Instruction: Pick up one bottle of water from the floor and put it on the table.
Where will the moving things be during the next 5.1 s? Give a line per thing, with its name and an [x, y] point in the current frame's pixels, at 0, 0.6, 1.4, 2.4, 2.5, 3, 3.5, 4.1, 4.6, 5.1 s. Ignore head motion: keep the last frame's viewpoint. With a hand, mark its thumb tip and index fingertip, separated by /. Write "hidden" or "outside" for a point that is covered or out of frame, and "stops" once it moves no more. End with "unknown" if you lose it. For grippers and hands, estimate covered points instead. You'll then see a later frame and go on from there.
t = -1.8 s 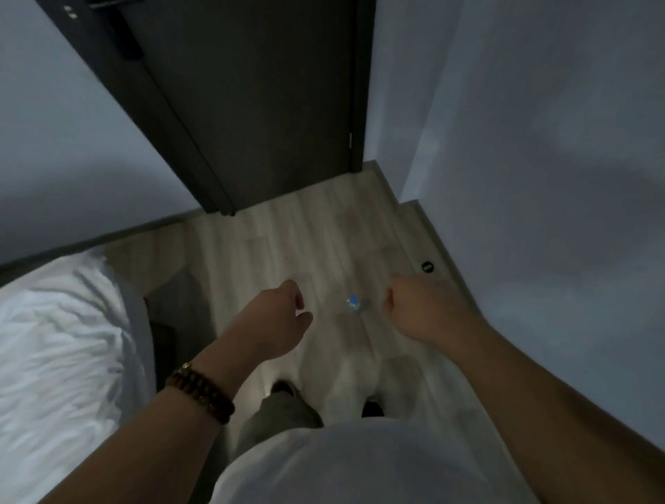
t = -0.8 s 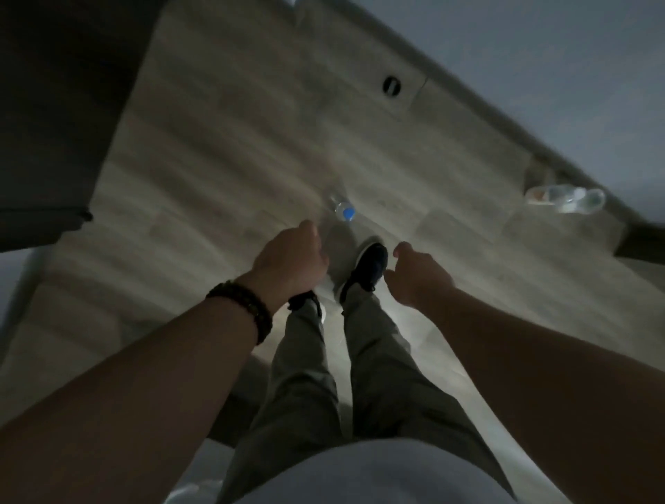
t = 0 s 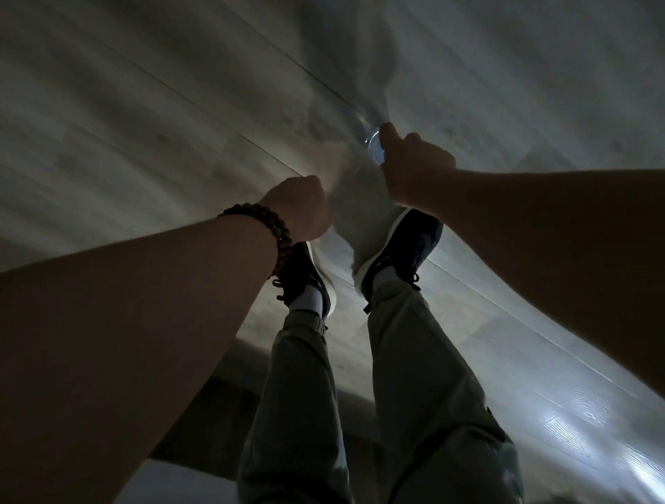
small blue-capped water bottle: [375, 146] [538, 264] hidden hidden hidden outside outside outside outside outside
left hand: [319, 207]/[312, 202] [321, 318]/[282, 281] unknown
right hand: [396, 169]/[388, 130] outside unknown

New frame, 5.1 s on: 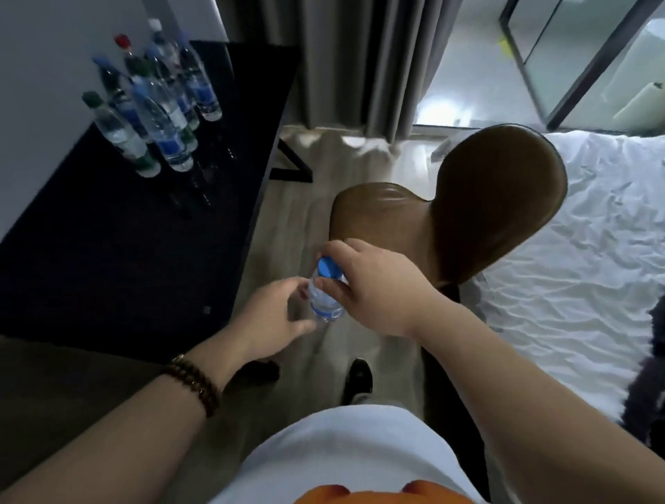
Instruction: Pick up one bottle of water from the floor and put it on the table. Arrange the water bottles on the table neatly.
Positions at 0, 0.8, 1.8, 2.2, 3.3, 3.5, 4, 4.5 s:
small blue-capped water bottle: [327, 292] [253, 140] [201, 114] [207, 117] stops
left hand: [319, 323]/[319, 287] [224, 168]/[219, 156] [151, 139]/[146, 135] [148, 129]/[142, 125] [137, 73]/[128, 73] [141, 73]/[130, 75] [138, 69]/[128, 73] [153, 92]/[141, 91]
right hand: [317, 278]/[317, 254] [235, 107]/[233, 101] [187, 85]/[178, 86] [198, 91]/[186, 89] [152, 42]/[153, 41] [150, 42]/[151, 42] [142, 41]/[139, 40] [137, 54]/[130, 53]

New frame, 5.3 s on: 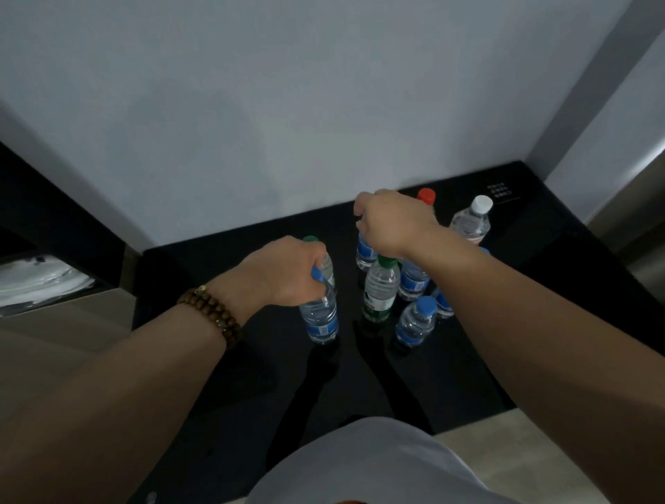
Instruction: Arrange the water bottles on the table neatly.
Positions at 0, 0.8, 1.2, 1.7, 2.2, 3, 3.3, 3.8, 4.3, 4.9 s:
tall blue-capped water bottle: [320, 310] [269, 241] [291, 227] [267, 227] [214, 249] [197, 227] [199, 216] [199, 214] [204, 206] [204, 206]
tall blue-capped water bottle: [367, 247] [369, 239] [371, 236] [340, 225] [281, 225] [239, 214] [231, 208] [227, 206] [237, 199] [237, 199]
left hand: [322, 289]/[314, 275] [262, 213]/[257, 203] [282, 202]/[277, 192] [249, 203]/[258, 190] [200, 221]/[202, 207] [189, 199]/[177, 195] [189, 191]/[177, 184] [189, 189]/[176, 173] [261, 209]/[261, 196] [425, 231]/[422, 219]
right hand: [357, 218]/[360, 210] [368, 209]/[364, 191] [375, 213]/[376, 198] [342, 207]/[335, 191] [286, 199]/[275, 183] [233, 185]/[232, 177] [223, 184]/[223, 172] [218, 183]/[219, 167] [302, 183]/[310, 179] [467, 246]/[474, 233]

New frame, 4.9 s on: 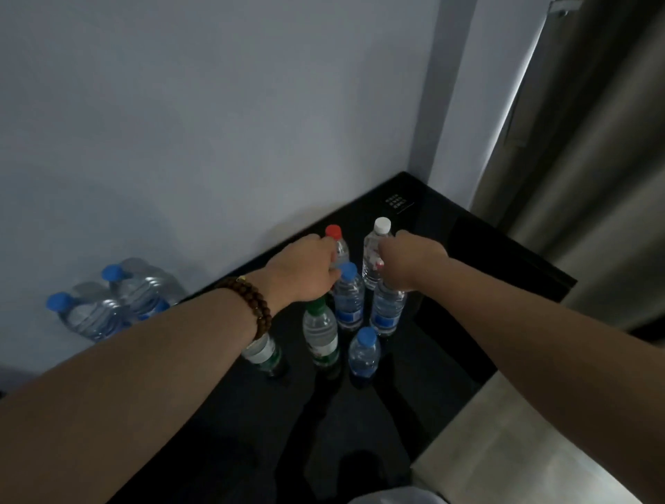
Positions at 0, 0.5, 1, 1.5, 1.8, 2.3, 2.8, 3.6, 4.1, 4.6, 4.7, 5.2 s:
tall blue-capped water bottle: [348, 297] [348, 296] [274, 292] [192, 283] [172, 278] [170, 282] [170, 283] [164, 270] stops
tall blue-capped water bottle: [388, 307] [386, 305] [326, 290] [239, 272] [208, 265] [196, 268] [191, 264] [195, 249] stops
green-capped water bottle: [263, 352] [263, 352] [263, 352] [263, 352] [263, 352] [263, 352] [263, 352] [254, 345] [257, 347] [250, 304] [247, 289] [230, 255]
green-capped water bottle: [321, 333] [321, 333] [321, 333] [321, 333] [321, 333] [321, 333] [321, 333] [321, 333] [320, 336] [294, 280] [286, 267] [259, 239]
left hand: [340, 268]/[334, 259] [347, 278]/[345, 257] [269, 265]/[260, 257] [178, 259]/[168, 248] [152, 255]/[148, 248] [151, 261]/[147, 252] [147, 257]/[130, 236] [258, 306]/[238, 299] [241, 326]/[240, 313] [238, 272]/[227, 267] [230, 260]/[222, 254] [214, 226]/[206, 222]
right hand: [381, 270]/[383, 255] [386, 283]/[395, 279] [314, 274]/[316, 258] [218, 247]/[219, 234] [188, 243]/[186, 227] [178, 249]/[177, 230] [179, 243]/[183, 230] [281, 298]/[307, 294] [313, 315]/[322, 308] [288, 258]/[299, 255] [282, 244]/[291, 243] [250, 221]/[249, 215]

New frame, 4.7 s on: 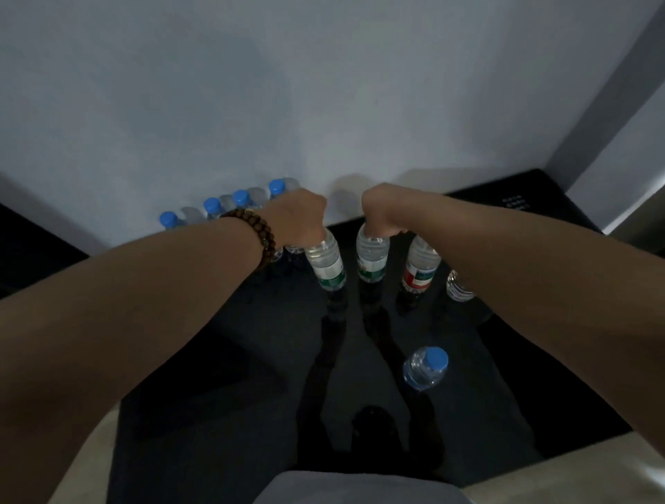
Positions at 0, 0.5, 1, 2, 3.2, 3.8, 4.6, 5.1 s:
green-capped water bottle: [325, 260] [318, 219] [320, 215] stops
green-capped water bottle: [372, 253] [350, 216] [346, 213] [346, 204] stops
red-capped water bottle: [421, 265] [421, 265] [421, 265] [430, 261] [398, 225] [375, 206] [371, 196] [371, 196]
white-capped water bottle: [461, 286] [461, 286] [461, 286] [524, 262] [451, 220] [413, 202] [406, 198] [406, 198]
left hand: [319, 228]/[312, 219] [312, 186]/[305, 180] [303, 186]/[303, 174] [448, 230]/[441, 202] [409, 193]/[402, 184] [376, 169]/[374, 163] [400, 240]/[402, 242] [368, 349]/[370, 353]
right hand: [376, 228]/[386, 230] [348, 190]/[348, 182] [341, 183]/[346, 172] [473, 217]/[487, 220] [439, 202]/[446, 190] [408, 175]/[411, 163] [428, 245]/[435, 244] [414, 351]/[448, 361]

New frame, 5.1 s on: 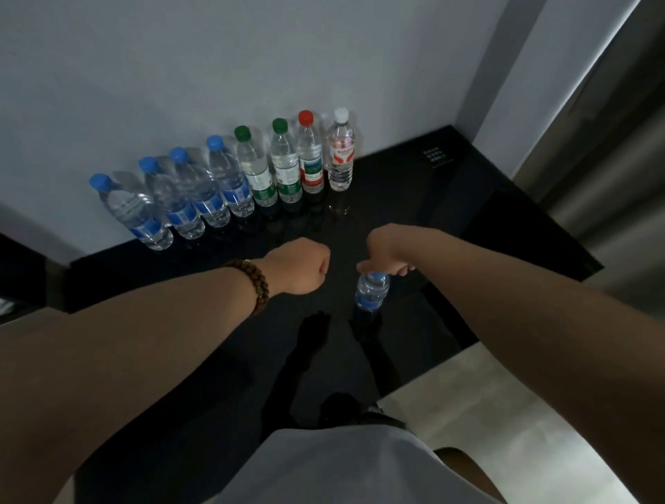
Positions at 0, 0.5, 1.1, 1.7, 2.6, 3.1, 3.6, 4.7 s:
small blue-capped water bottle: [372, 290] [377, 271] [377, 172] [369, 161] [369, 154] [369, 154] [369, 154] hidden
left hand: [321, 272]/[323, 275] [326, 266]/[327, 268] [333, 191]/[332, 191] [338, 180]/[340, 175] [326, 206]/[331, 201] [276, 227]/[281, 224] [216, 276]/[212, 273] [167, 235]/[143, 242]
right hand: [359, 265]/[388, 268] [376, 254]/[382, 242] [376, 149]/[387, 144] [369, 136]/[372, 134] [353, 190]/[360, 192] [294, 215]/[304, 214] [251, 259]/[267, 263] [186, 232]/[202, 228]

